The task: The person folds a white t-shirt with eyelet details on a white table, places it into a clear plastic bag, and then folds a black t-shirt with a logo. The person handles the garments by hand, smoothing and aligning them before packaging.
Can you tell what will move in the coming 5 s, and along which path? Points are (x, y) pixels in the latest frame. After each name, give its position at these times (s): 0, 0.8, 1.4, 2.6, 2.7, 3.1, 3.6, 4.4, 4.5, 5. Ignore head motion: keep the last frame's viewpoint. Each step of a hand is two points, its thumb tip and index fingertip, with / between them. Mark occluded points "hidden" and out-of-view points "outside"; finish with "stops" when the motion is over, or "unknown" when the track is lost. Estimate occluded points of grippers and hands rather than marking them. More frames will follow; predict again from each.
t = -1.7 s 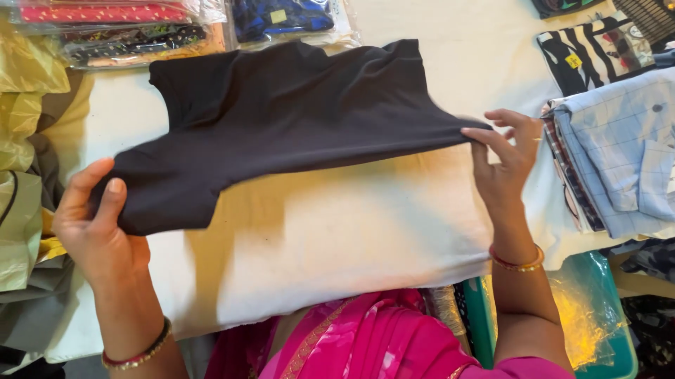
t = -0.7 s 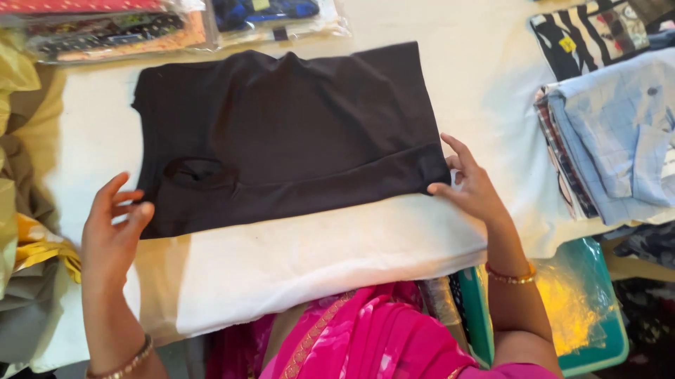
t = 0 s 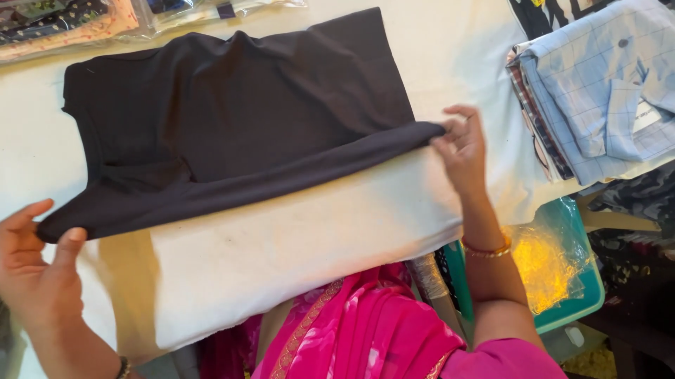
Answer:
black t-shirt with Gucci logo: (243, 121) (250, 150) (266, 137) (268, 124) (265, 124) (257, 109) (257, 135) (266, 114) stops
left hand: (89, 229)/(49, 213) (130, 281)/(128, 258) (143, 150)/(143, 134) (113, 60)/(110, 25) (96, 50)/(96, 17) (71, 33)/outside (86, 150)/(106, 137) (78, 80)/(63, 76) (83, 88)/(63, 72) (169, 160)/(153, 155)
right hand: (432, 141)/(447, 112) (444, 176)/(428, 163) (407, 93)/(405, 72) (381, 15)/(384, 8) (380, 12)/(383, 5) (364, 6)/outside (406, 51)/(385, 47) (378, 22)/(388, 15) (379, 29)/(384, 10) (361, 84)/(356, 73)

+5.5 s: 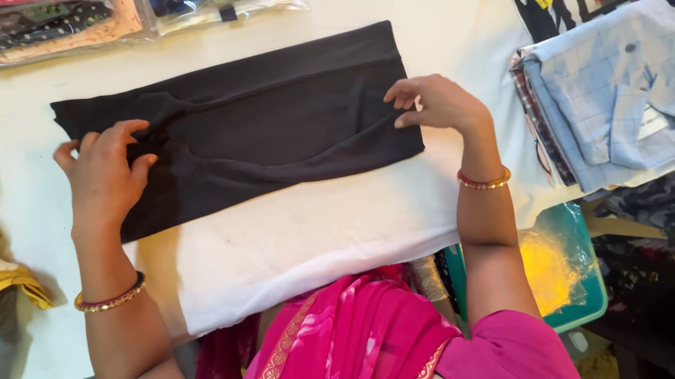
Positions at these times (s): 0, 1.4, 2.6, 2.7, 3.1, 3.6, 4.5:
black t-shirt with Gucci logo: (253, 128) (249, 128) (261, 119) (261, 119) (252, 122) (243, 126) (152, 154)
left hand: (149, 156)/(141, 140) (126, 218)/(107, 188) (223, 171)/(219, 147) (301, 188)/(308, 167) (420, 183)/(416, 138) (401, 169)/(393, 119) (147, 250)/(108, 221)
right hand: (396, 121)/(388, 101) (424, 129)/(432, 100) (405, 40)/(403, 30) (397, 32)/(400, 16) (377, 37)/(389, 27) outside (71, 88)/(50, 71)

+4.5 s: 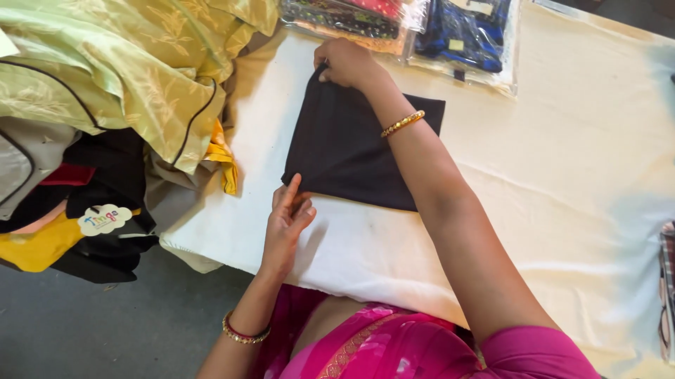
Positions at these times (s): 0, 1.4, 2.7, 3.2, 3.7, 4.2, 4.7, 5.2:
black t-shirt with Gucci logo: (359, 147) (601, 108) (470, 164) (471, 166) (472, 165) (469, 164) stops
left hand: (312, 209)/(298, 174) (458, 72)/(479, 59) (423, 87)/(426, 77) (428, 90)/(432, 74) (429, 92)/(431, 69) (428, 88)/(432, 59) (431, 97)/(429, 62) (428, 91)/(424, 61)
right hand: (321, 81)/(319, 66) (649, 141)/outside (533, 126)/(538, 114) (522, 127)/(538, 112) (534, 125)/(552, 111) (532, 125)/(547, 112) (530, 126)/(547, 113) (525, 126)/(540, 113)

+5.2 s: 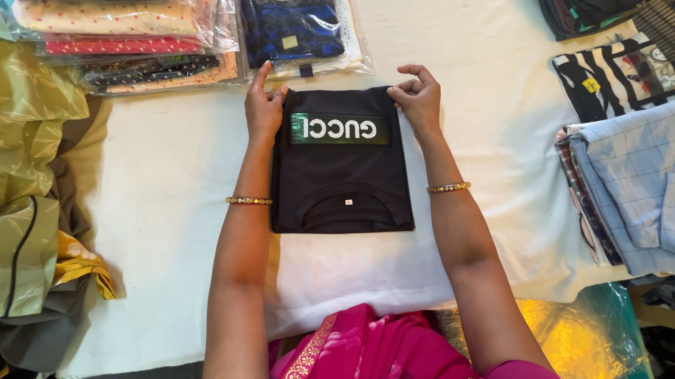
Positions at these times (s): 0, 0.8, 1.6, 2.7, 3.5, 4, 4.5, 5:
left hand: (286, 90)/(267, 61) (274, 86)/(263, 64) (284, 83)/(265, 72) (279, 226)/(288, 210) (274, 231)/(279, 223) (384, 230)/(405, 188) (383, 246)/(403, 198) (382, 244)/(403, 197)
right hand: (390, 89)/(398, 70) (393, 83)/(401, 66) (381, 85)/(394, 72) (402, 204)/(397, 196) (407, 219)/(400, 212) outside (600, 352)/(617, 364) outside

